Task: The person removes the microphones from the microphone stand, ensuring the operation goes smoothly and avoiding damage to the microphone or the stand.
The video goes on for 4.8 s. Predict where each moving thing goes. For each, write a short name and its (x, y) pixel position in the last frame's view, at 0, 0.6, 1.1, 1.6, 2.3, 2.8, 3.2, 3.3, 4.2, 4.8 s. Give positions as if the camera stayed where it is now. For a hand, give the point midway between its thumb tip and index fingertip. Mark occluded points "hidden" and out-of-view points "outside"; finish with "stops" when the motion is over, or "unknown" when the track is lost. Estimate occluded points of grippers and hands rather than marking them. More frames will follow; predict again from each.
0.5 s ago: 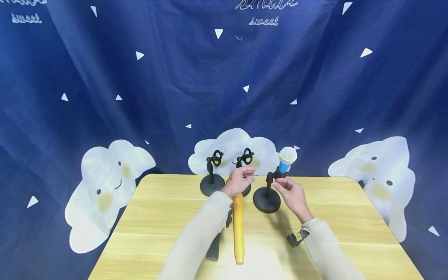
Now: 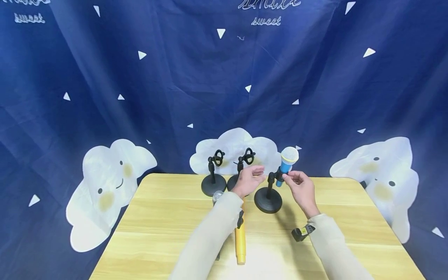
blue toy microphone with white head: (286, 166) (286, 166) (285, 166) (286, 166) (288, 160) (288, 161) (288, 160) (287, 160) (289, 157) (289, 156)
left hand: (264, 173) (269, 175) (273, 175) stops
right hand: (286, 176) (289, 169) (286, 168) (285, 168) (287, 162) (287, 163) (287, 163) (287, 162) (288, 160) (288, 158)

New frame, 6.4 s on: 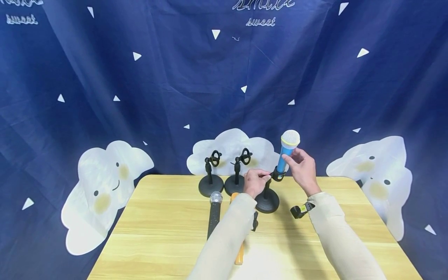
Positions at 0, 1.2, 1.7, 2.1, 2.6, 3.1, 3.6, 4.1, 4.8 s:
blue toy microphone with white head: (286, 152) (289, 149) (290, 150) (291, 153) (291, 158) (289, 166) (284, 178) (282, 184) (280, 192)
right hand: (285, 154) (289, 150) (290, 152) (292, 156) (291, 160) (290, 170) (284, 181) (282, 189) (279, 194)

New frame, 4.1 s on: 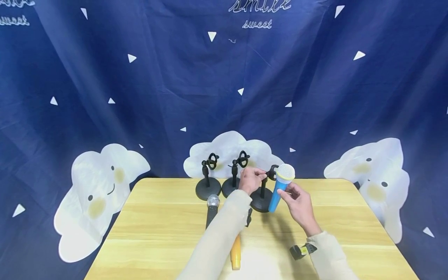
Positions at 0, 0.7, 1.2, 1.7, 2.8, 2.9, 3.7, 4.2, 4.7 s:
blue toy microphone with white head: (279, 187) (278, 195) (275, 203) (271, 209) (267, 220) (267, 221) (268, 223) (269, 225) (268, 227)
black desktop microphone stand: (262, 191) (262, 187) (262, 185) (262, 184) (261, 182) stops
left hand: (266, 174) (265, 171) (265, 169) (265, 168) (264, 166) stops
right hand: (280, 192) (277, 197) (274, 204) (270, 210) (265, 218) (265, 218) (266, 221) stops

